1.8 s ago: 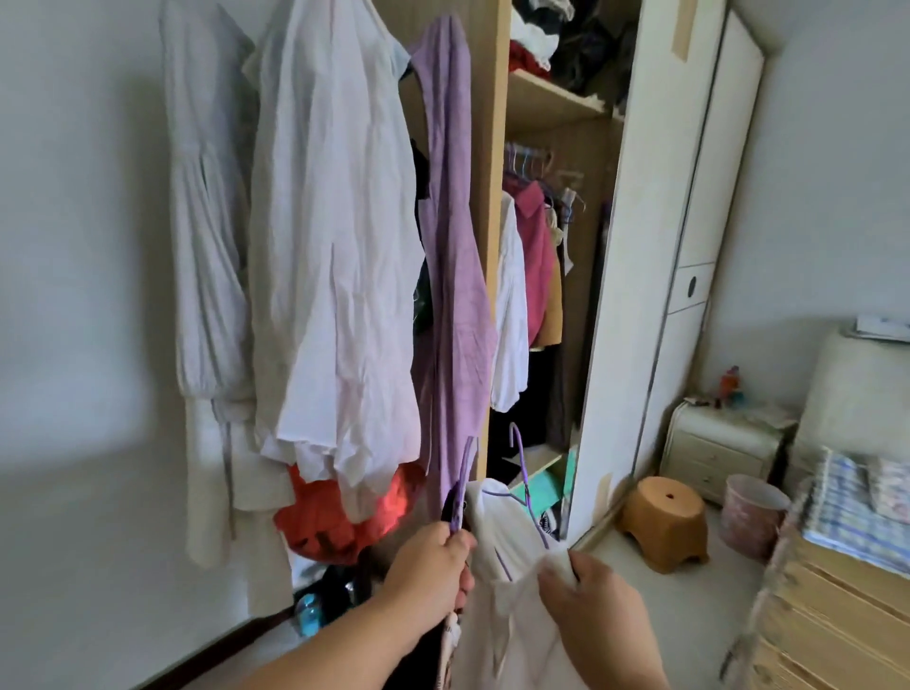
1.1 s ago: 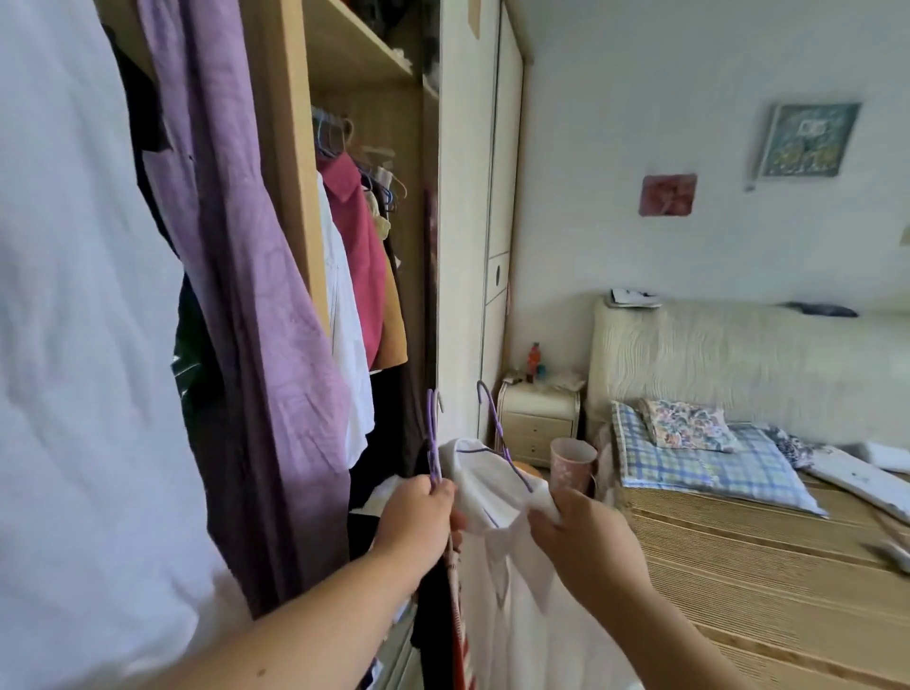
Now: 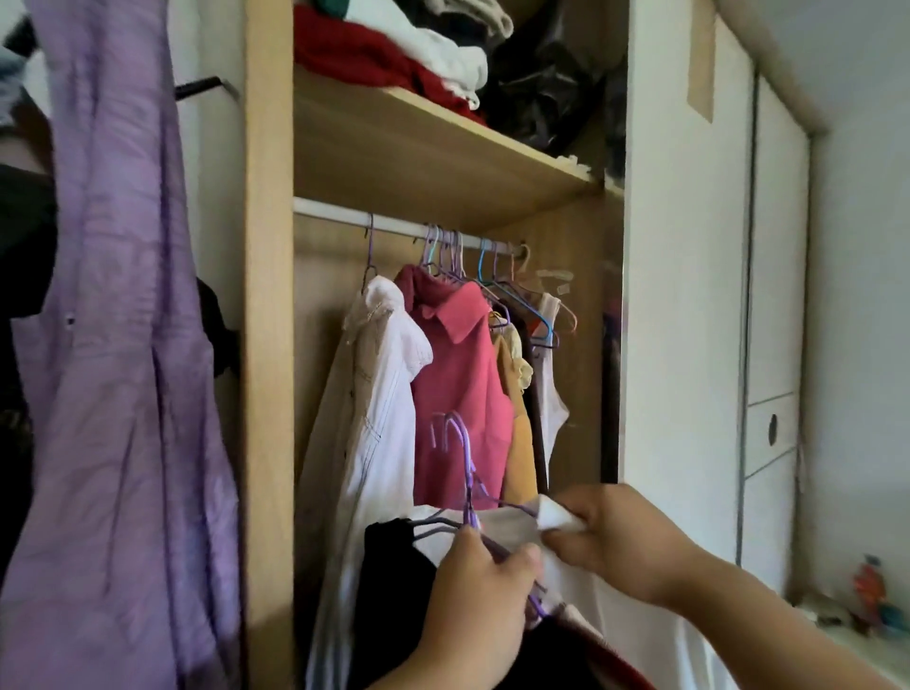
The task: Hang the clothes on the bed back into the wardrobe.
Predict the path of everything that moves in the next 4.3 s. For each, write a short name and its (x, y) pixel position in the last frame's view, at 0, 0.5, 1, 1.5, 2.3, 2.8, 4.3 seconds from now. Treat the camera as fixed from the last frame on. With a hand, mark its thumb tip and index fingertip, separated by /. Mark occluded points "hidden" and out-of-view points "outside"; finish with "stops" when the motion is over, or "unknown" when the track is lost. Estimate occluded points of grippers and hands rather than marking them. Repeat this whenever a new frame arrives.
white collared shirt on hanger: (619, 619) (577, 530) (572, 491) (573, 507) (570, 447) (466, 367) (392, 316)
black and red-striped tops on hangers: (405, 605) (396, 574) (493, 553) (548, 574) (479, 499) (378, 392) (325, 324)
left hand: (526, 531)/(504, 534) (515, 478)/(497, 469) (503, 442)/(489, 436) (517, 399)/(533, 425) (431, 336)/(464, 367) (361, 275)/(379, 289) (319, 255)/(323, 260)
right hand: (544, 533)/(568, 540) (498, 445)/(518, 444) (491, 410)/(521, 414) (497, 386)/(507, 396) (528, 338)/(556, 354) (435, 258)/(442, 270) (374, 234)/(368, 234)

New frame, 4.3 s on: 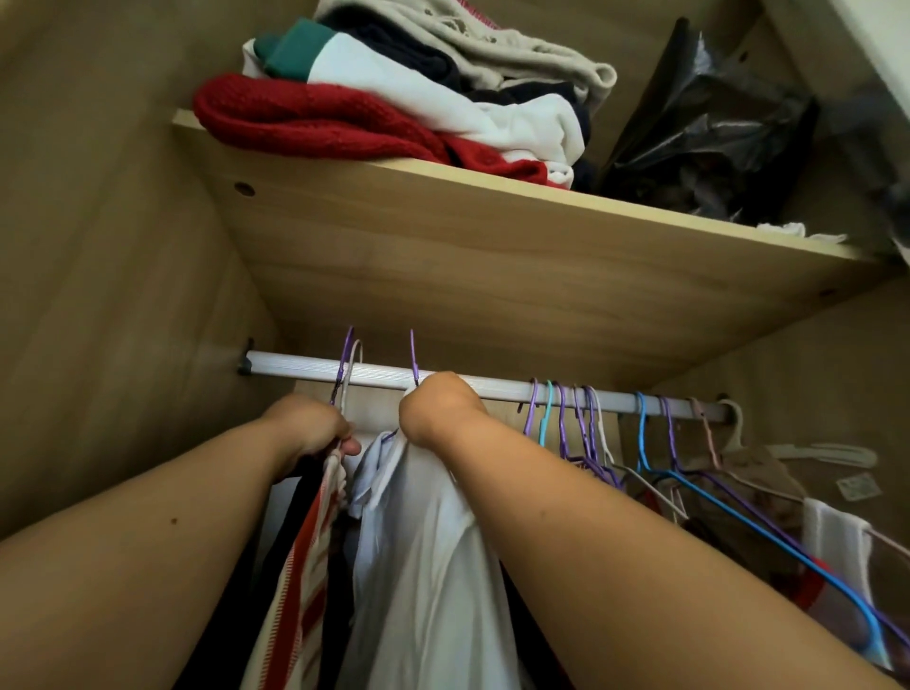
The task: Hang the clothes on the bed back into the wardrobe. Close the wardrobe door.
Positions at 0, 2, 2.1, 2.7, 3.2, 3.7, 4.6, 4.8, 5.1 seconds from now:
white collared shirt on hanger: (427, 562) (444, 605) (440, 612) outside stops
black and red-striped tops on hangers: (291, 576) hidden (297, 620) outside stops
white sliding wardrobe door: (870, 50) (870, 50) (870, 50) (870, 50) (870, 50) (870, 50) outside outside outside
right hand: (426, 398)/(426, 400) (428, 462)/(421, 463) (413, 466)/(407, 459) (448, 483)/(457, 415) outside outside outside outside outside

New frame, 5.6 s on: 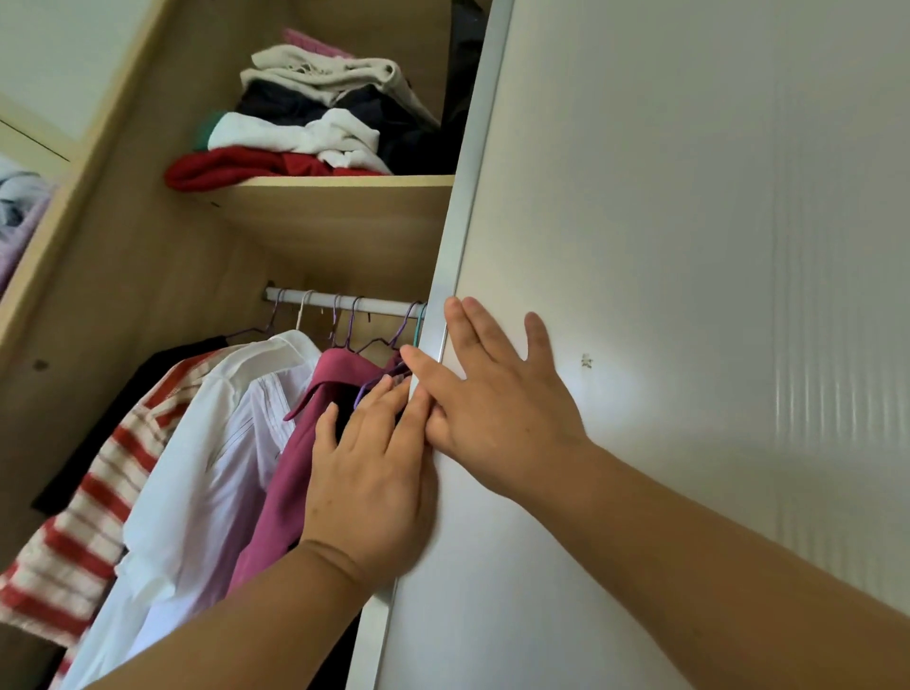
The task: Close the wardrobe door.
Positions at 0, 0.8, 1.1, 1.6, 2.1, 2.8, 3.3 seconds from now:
white sliding wardrobe door: (675, 341) (501, 322) (444, 313) (385, 289) (329, 295) (278, 281) (236, 274)
left hand: (420, 444)/(419, 385) (303, 414)/(309, 376) (242, 402)/(252, 365) (163, 390)/(176, 353) (124, 375)/(137, 344) (90, 364)/(103, 340) (41, 358)/(36, 315)
right hand: (429, 396)/(424, 360) (300, 363)/(285, 306) (243, 352)/(231, 301) (168, 349)/(152, 295) (124, 337)/(121, 284) (91, 333)/(73, 277) (38, 320)/(23, 263)

